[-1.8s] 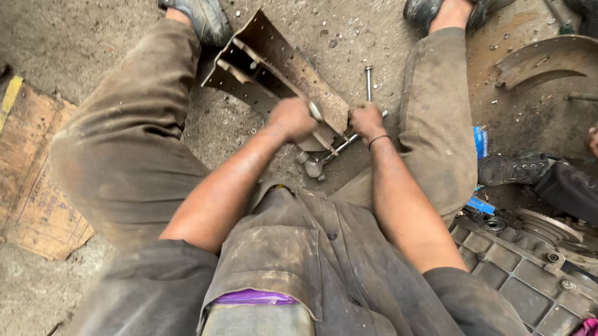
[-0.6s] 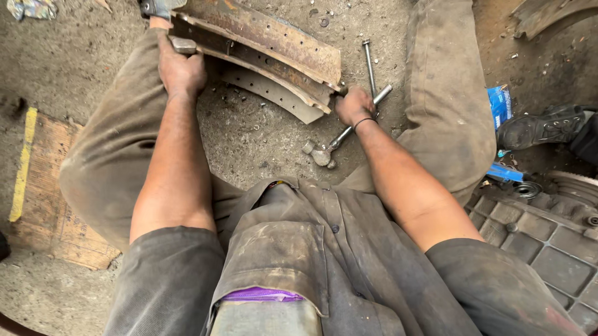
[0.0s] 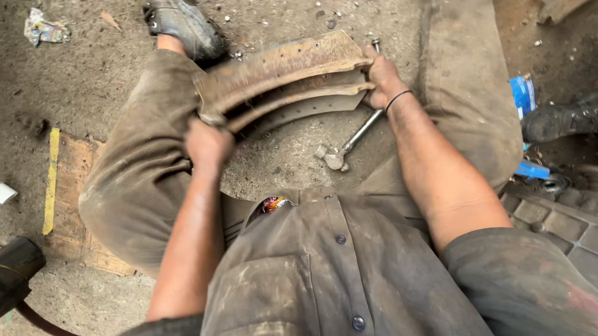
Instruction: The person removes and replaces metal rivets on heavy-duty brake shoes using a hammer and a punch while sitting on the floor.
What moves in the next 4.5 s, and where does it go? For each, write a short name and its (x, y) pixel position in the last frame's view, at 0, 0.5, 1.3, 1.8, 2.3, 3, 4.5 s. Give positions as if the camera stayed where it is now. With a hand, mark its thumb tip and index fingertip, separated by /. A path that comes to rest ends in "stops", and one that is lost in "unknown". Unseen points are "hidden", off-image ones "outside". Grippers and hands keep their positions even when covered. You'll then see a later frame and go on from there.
rusty curved brake shoe: (285, 84) (268, 75) (199, 107) stops
steel chisel punch: (212, 120) (238, 133) (175, 31) outside outside outside (269, 13)
steel-handled ball-peen hammer: (355, 137) (355, 137) (329, 160) (299, 159) (294, 160) (290, 161) (283, 32)
left hand: (215, 126)/(203, 120) (234, 154)/(231, 151) (208, 33)/(203, 22) outside outside outside (268, 31)/(278, 13)
right hand: (365, 40)/(352, 57) (332, 55)/(337, 75) (334, 161)/(338, 160) (312, 170)/(319, 161) (309, 168)/(315, 161) (295, 178)/(308, 160) (276, 29)/(294, 43)

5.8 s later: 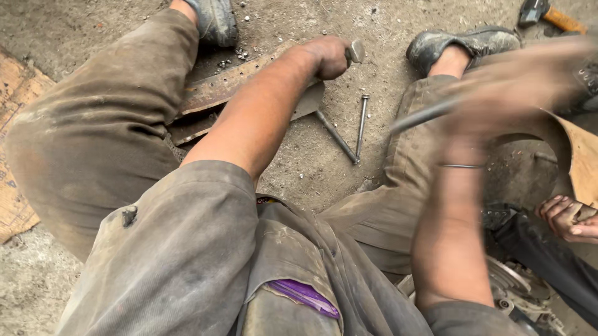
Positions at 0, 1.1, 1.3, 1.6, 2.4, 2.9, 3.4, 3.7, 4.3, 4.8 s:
steel chisel punch: (354, 52) (346, 49) (349, 46) (343, 45) (344, 44) (345, 44) (342, 47) stops
steel-handled ball-peen hammer: (439, 108) (455, 88) (398, 85) (410, 93) (424, 73) (406, 77) (401, 82) (409, 82) (444, 71) (438, 69)
left hand: (335, 60)/(352, 57) (338, 60)/(349, 54) (336, 60)/(347, 55) (341, 50)/(345, 48) (337, 56)/(339, 59) (331, 57)/(335, 56) (331, 57)/(337, 51) (328, 58)/(332, 56) (330, 55)/(335, 45) (327, 54)/(336, 46)
right hand: (460, 47)/(453, 57) (442, 71)/(450, 65) (385, 83)/(395, 76) (391, 101)/(398, 96) (410, 63)/(415, 58) (397, 64)/(407, 58) (390, 68)/(391, 72) (395, 88)/(399, 87) (427, 66)/(434, 62) (421, 66)/(425, 60)

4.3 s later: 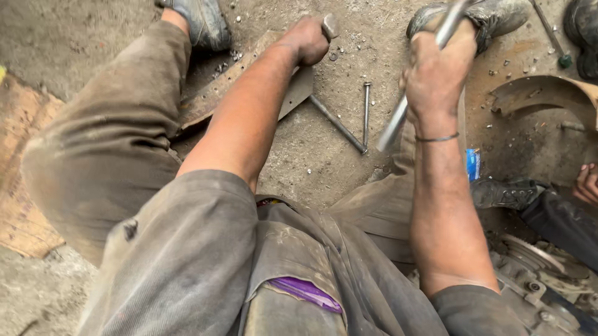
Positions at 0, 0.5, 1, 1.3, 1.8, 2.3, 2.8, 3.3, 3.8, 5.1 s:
rusty curved brake shoe: (224, 87) (224, 87) (224, 87) (224, 87) (224, 87) (224, 87) (224, 87) (224, 87) hidden (329, 122)
steel chisel punch: (329, 28) (326, 25) (325, 24) (321, 29) (316, 25) (326, 23) (287, 8) hidden hidden hidden
steel-handled ball-peen hammer: (439, 42) (435, 39) (437, 31) (383, 66) (374, 68) (386, 59) (383, 114) hidden hidden (369, 91)
left hand: (318, 39)/(323, 26) (314, 39)/(323, 27) (313, 41)/(322, 36) (314, 40)/(321, 23) (310, 41)/(316, 26) (312, 44)/(319, 26) (303, 22)/(301, 12) (178, 70)/(160, 43) unknown
right hand: (419, 38)/(427, 33) (414, 39)/(419, 31) (416, 28)/(420, 22) (371, 66)/(372, 63) (363, 76)/(365, 75) (374, 57)/(374, 55) (370, 121)/(369, 128) (380, 59)/(382, 61) (404, 59)/(405, 57) (371, 107)/(369, 103)

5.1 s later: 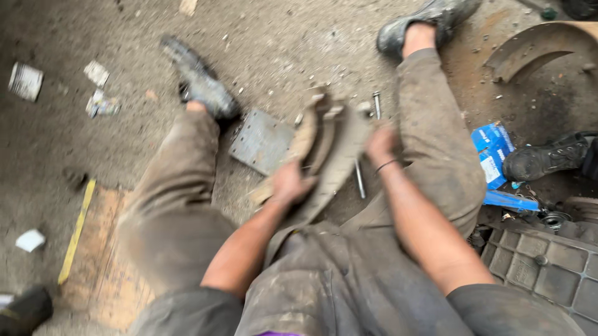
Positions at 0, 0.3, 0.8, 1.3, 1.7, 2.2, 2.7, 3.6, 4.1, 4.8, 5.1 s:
rusty curved brake shoe: (322, 159) (354, 178) (332, 187) (338, 179) (338, 153) (324, 168) (328, 178) (335, 171) (321, 160) (314, 144) (317, 152)
steel chisel punch: hidden (279, 180) (279, 180) (279, 180) (279, 180) (279, 180) (279, 180) (279, 180) (286, 153) (280, 145) (280, 151)
grey perforated brake lining piece: (262, 142) (262, 142) (264, 144) (267, 141) (197, 72) outside stops
left hand: (314, 179)/(297, 167) (334, 208)/(319, 194) (286, 170)/(277, 175) (272, 153)/(275, 162) (156, 91)/(182, 79) (298, 143)/(285, 146) (327, 181)/(317, 185) (327, 177)/(317, 167) (298, 179)/(286, 167) (293, 179)/(281, 165) (290, 168)/(278, 154)
right hand: (362, 131)/(362, 127) (370, 131)/(357, 139) (336, 145)/(341, 133) (337, 147)/(338, 137) (333, 140)/(336, 131) (320, 135)/(323, 127) (312, 144)/(324, 137) (349, 188)/(351, 185) (314, 161)/(332, 161) (324, 153)/(330, 154) (323, 137)/(326, 134)

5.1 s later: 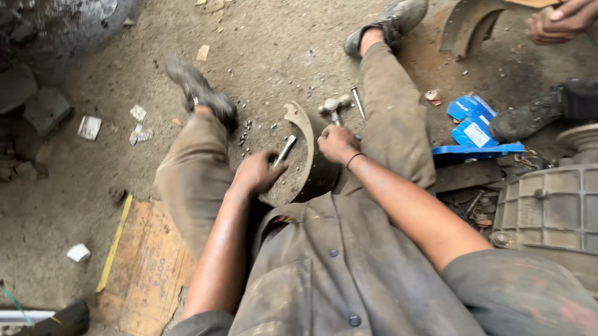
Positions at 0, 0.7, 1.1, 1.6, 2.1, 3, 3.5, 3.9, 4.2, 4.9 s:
rusty curved brake shoe: (316, 154) (331, 177) (326, 178) (321, 174) (324, 184) (328, 181) (327, 174) (300, 174) (301, 174) (294, 143)
steel chisel punch: (281, 156) (301, 175) (289, 159) (309, 116) (317, 127) (320, 131) (332, 127) (332, 140) (336, 153) (345, 127)
left hand: (285, 165)/(275, 155) (292, 189)/(292, 189) (293, 169)/(287, 168) (305, 140)/(306, 153) (324, 181)/(323, 184) (280, 173)/(280, 180) (339, 175)/(331, 169) (280, 162)/(278, 167) (279, 163)/(280, 169) (282, 147)/(268, 149)
right hand: (319, 139)/(323, 137) (330, 156)/(336, 139) (317, 151)/(321, 132) (311, 144)/(313, 141) (317, 163)/(333, 138) (326, 162)/(336, 138) (323, 138)/(329, 140) (325, 159)/(331, 160) (326, 165)/(328, 171) (341, 145)/(342, 149)

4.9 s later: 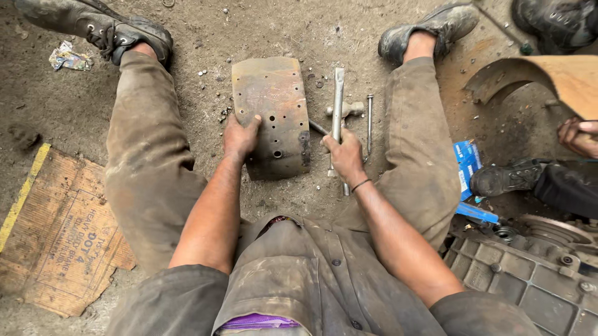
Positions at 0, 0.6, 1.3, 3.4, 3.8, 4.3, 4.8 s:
rusty curved brake shoe: (271, 117) (256, 113) (256, 113) (256, 113) (230, 107) (263, 117) (262, 113)
steel chisel punch: (336, 117) (314, 145) (288, 121) (261, 147) (262, 147) (290, 158) (273, 154)
left hand: (257, 119)/(239, 116) (192, 193)/(169, 177) (167, 290)/(159, 278) (185, 58)/(187, 51) (232, 126)/(219, 128) (248, 152)/(247, 144) (251, 154)/(241, 145)
right hand: (327, 134)/(327, 139) (302, 151)/(302, 138) (288, 128)/(287, 122) (279, 167)/(287, 158) (278, 166)/(289, 156) (301, 180)/(314, 178) (280, 172)/(290, 169)

